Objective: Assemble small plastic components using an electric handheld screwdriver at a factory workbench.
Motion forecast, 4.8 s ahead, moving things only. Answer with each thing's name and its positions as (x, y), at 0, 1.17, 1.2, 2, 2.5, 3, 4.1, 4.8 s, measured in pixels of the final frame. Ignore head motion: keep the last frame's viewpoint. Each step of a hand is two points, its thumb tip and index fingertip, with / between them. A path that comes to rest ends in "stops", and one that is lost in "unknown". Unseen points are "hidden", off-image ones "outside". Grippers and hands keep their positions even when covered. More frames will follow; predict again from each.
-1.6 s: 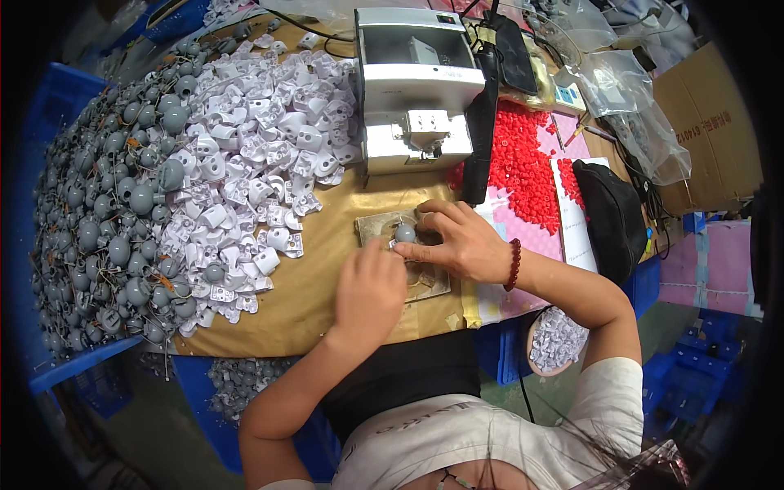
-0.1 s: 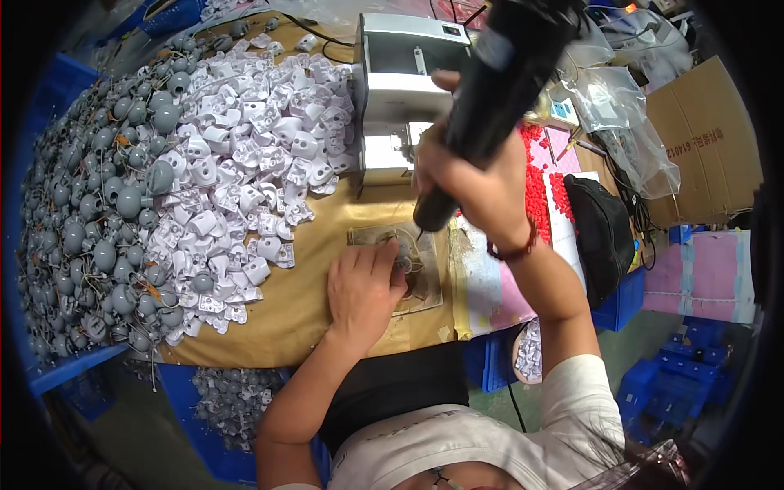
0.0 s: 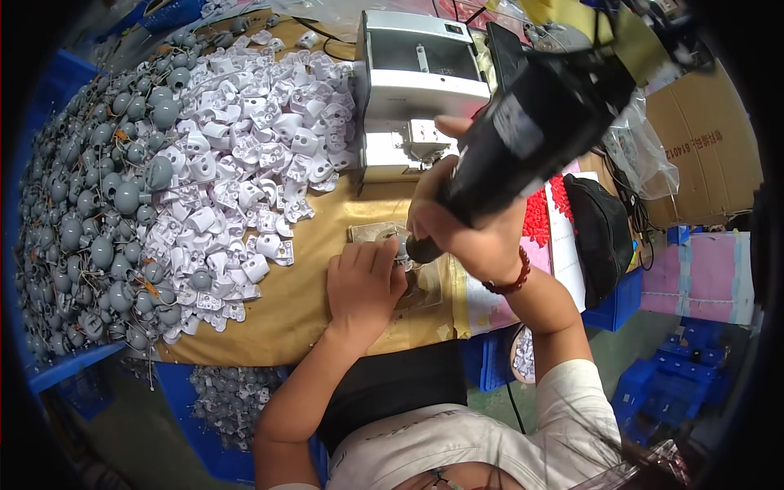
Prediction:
black electric screwdriver: (521, 137) (522, 285) (524, 283) (481, 133) stops
grey round plastic part with cord: (402, 246) (404, 246) (405, 246) (403, 257) (404, 253) (323, 356) hidden hidden
white plastic shell: hidden hidden hidden hidden hidden hidden (314, 248) (399, 269)
left hand: (395, 273)/(393, 246) (399, 273)/(401, 245) (399, 273)/(401, 245) (394, 274)/(393, 254) (392, 273)/(393, 254) (312, 382)/(314, 361) (313, 260)/(316, 241) (395, 276)/(389, 249)
right hand: (410, 212)/(421, 152) (418, 289)/(442, 241) (419, 287)/(442, 241) (416, 242)/(415, 225) (409, 197)/(400, 203) (476, 205)/(471, 204) (483, 220)/(481, 213) (416, 272)/(424, 266)

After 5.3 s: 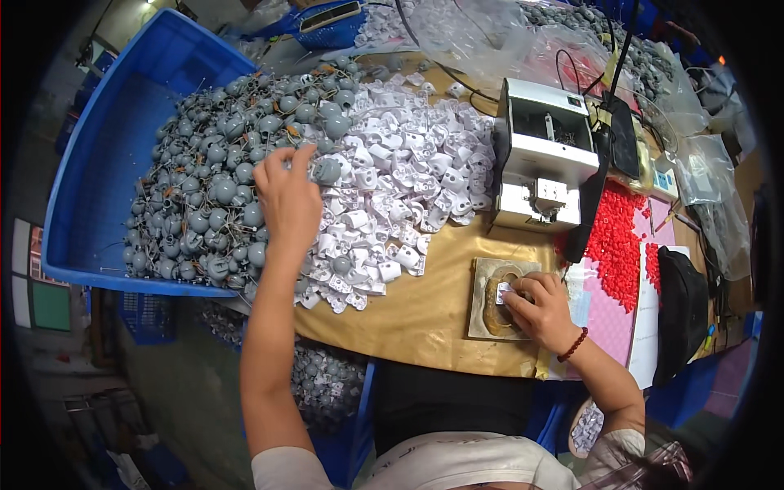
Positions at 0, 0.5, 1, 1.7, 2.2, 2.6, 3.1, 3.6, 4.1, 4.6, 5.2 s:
grey round plastic part with cord: (326, 170) (439, 235) (442, 240) stops
grey round plastic part with cord: hidden hidden hidden (558, 298) (546, 311) (559, 281) (515, 285) (507, 286) (525, 286) (509, 282) (510, 283)
grey round plastic part: hidden (371, 177) (400, 194) stops
grey round plastic part with cord: hidden hidden (466, 326) (475, 340) hidden hidden hidden hidden hidden hidden hidden
left hand: (309, 179)/(313, 156) (402, 216)/(434, 199) (492, 318)/(495, 311) (477, 340)/(484, 324) (484, 323)/(505, 297) (482, 321)/(501, 297) (483, 321)/(498, 299) (486, 319)/(495, 304) (487, 320)/(496, 306) (489, 315)/(495, 303) (500, 304)/(509, 279)
right hand: (513, 312)/(507, 296) (550, 281)/(554, 255) (521, 301)/(509, 279) (512, 323)/(506, 299) (549, 319)/(547, 296) (551, 292)/(553, 271) (509, 298)/(520, 282) (501, 302)/(515, 280) (518, 300)/(516, 275) (505, 295)/(516, 264) (572, 231)/(600, 201)

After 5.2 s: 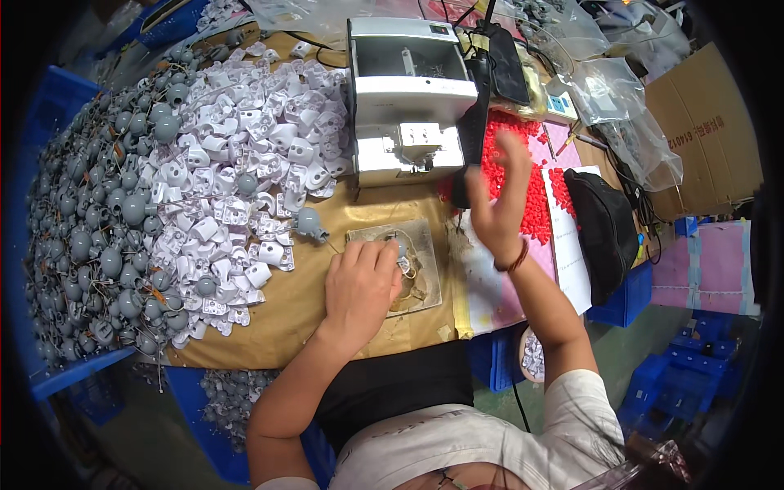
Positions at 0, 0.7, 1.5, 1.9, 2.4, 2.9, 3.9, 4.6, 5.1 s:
black electric screwdriver: (472, 131) (537, 58) (512, 179) (509, 251) (498, 204) (485, 130) stops
white plastic shell: (402, 263) (400, 262) (398, 261) (398, 259) (391, 259) (390, 272) (376, 301) hidden hidden
grey round plastic part with cord: (399, 249) (401, 248) (397, 247) (398, 246) (398, 248) (402, 261) (382, 289) hidden hidden
left hand: (395, 274)/(397, 245) (393, 273)/(393, 249) (395, 272)/(395, 247) (393, 271)/(392, 248) (393, 270)/(388, 244) (392, 278)/(388, 259) (366, 309)/(365, 289) (266, 291)/(266, 269) (265, 278)/(266, 264)
right hand: (461, 174)/(490, 135) (444, 73)/(467, 30) (395, 247)/(418, 185) (404, 269)/(420, 217) (413, 242)/(427, 194) (443, 221)/(447, 196) (399, 210)/(383, 228) (457, 221)/(453, 215) (455, 235)/(453, 225)

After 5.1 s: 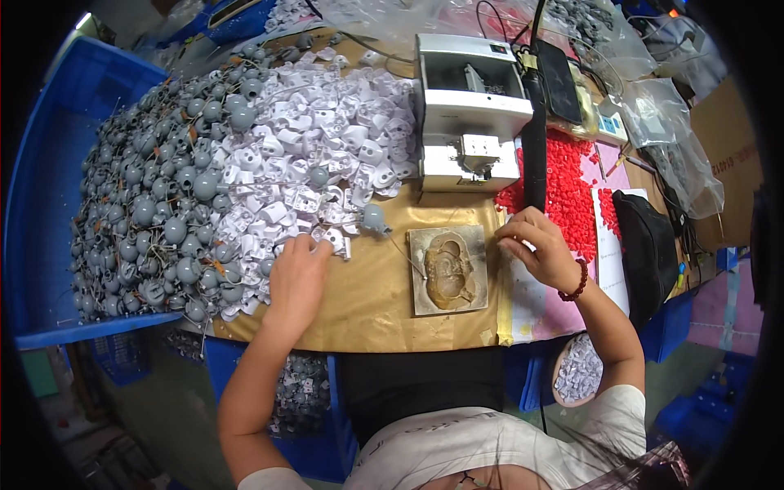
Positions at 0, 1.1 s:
white plastic shell: (333, 240) (444, 263)
left hand: (322, 266)/(324, 252) (442, 281)/(446, 247)
right hand: (504, 244)/(503, 234) (450, 273)/(461, 265)

